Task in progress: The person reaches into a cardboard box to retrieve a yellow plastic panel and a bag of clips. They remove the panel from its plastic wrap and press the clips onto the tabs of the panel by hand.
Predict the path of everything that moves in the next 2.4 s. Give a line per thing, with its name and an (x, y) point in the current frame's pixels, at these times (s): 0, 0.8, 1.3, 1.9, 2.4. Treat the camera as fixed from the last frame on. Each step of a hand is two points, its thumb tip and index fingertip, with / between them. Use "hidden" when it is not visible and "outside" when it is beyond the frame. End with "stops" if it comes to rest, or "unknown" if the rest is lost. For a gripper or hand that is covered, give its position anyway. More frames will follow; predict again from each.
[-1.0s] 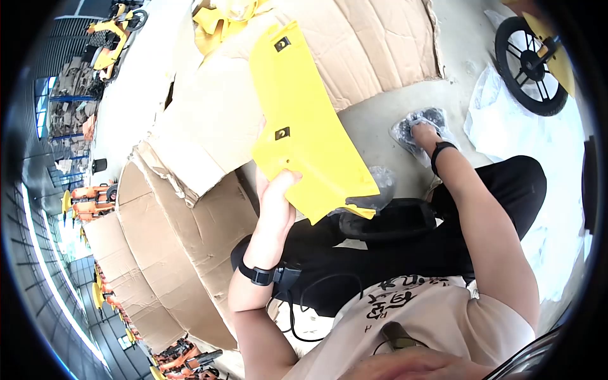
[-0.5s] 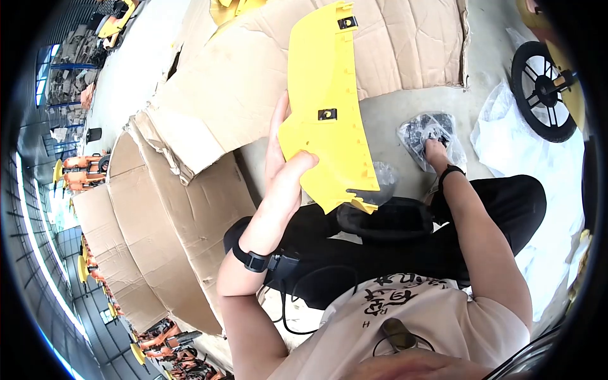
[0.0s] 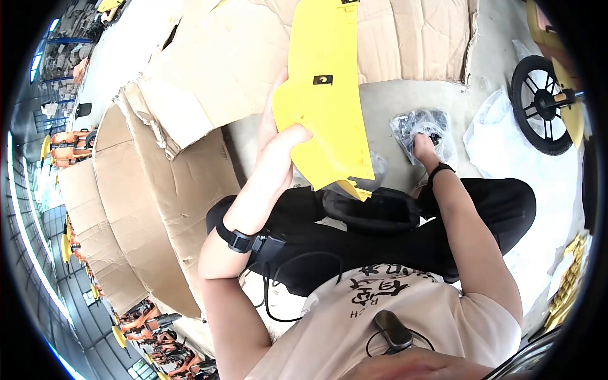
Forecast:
yellow plastic panel: (324, 93) (312, 93) (302, 111) (319, 124) (336, 142)
small black clip: hidden hidden (417, 125) (384, 160) (361, 168)
left hand: (310, 131)/(299, 79) (289, 129)/(302, 97) (269, 126)/(289, 113) (293, 130)/(308, 120) (315, 136)/(329, 125)
right hand: (417, 140)/(416, 138) (422, 131)/(420, 124) (420, 118)/(415, 118) (390, 147)/(378, 158) (365, 173)/(363, 166)

